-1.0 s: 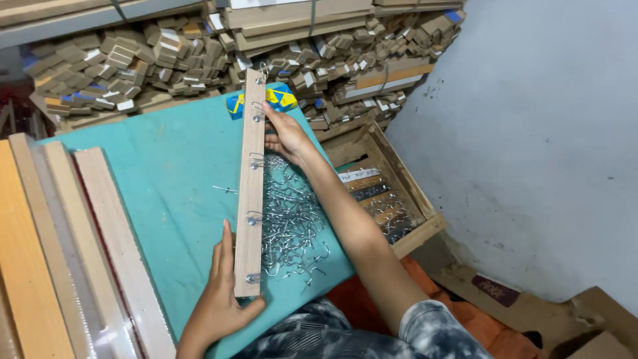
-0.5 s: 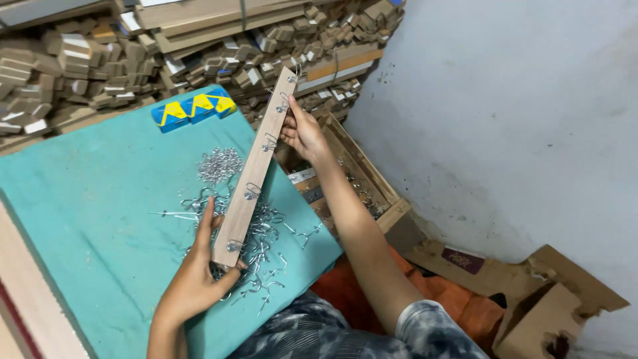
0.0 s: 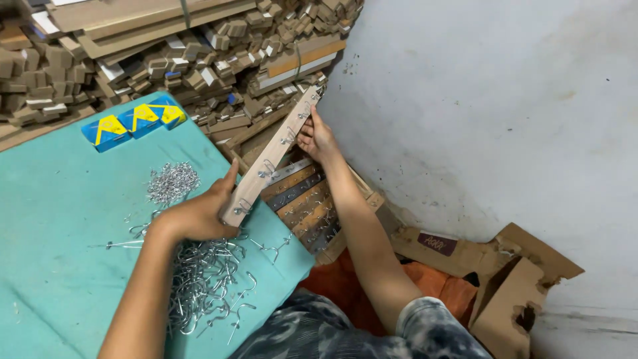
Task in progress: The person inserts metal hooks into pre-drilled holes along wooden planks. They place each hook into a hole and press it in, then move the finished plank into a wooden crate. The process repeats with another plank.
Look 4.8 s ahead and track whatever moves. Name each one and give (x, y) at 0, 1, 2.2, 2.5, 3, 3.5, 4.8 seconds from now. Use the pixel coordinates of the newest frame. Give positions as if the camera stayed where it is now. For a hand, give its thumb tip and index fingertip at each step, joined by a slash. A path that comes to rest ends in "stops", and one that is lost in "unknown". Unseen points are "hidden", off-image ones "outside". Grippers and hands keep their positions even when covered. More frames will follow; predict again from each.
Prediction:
light wooden plank with metal hooks: (272, 157) (289, 147) (282, 144) (280, 146) (274, 153) stops
left hand: (243, 237)/(238, 160) (287, 146)/(275, 141) (266, 151)/(258, 146) (256, 155)/(251, 153) (254, 156)/(239, 147) (271, 115)/(267, 97) (12, 335)/outside
right hand: (311, 103)/(303, 119) (320, 130)/(320, 140) (266, 150)/(263, 144) (261, 155)/(256, 149) (264, 155)/(261, 147) (248, 132)/(242, 125) outside

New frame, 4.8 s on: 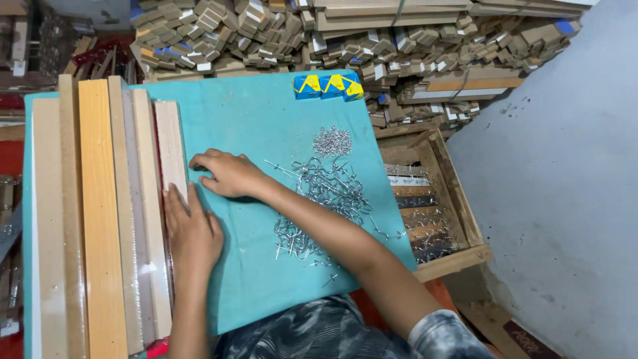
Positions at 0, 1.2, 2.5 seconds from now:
pale pinkish wooden plank: (175, 185) (174, 195) (185, 202)
left hand: (209, 217)/(191, 186) (217, 223)/(195, 196) (201, 251)/(204, 214)
right hand: (202, 179)/(192, 168) (186, 185)/(170, 167) (181, 182)/(177, 159)

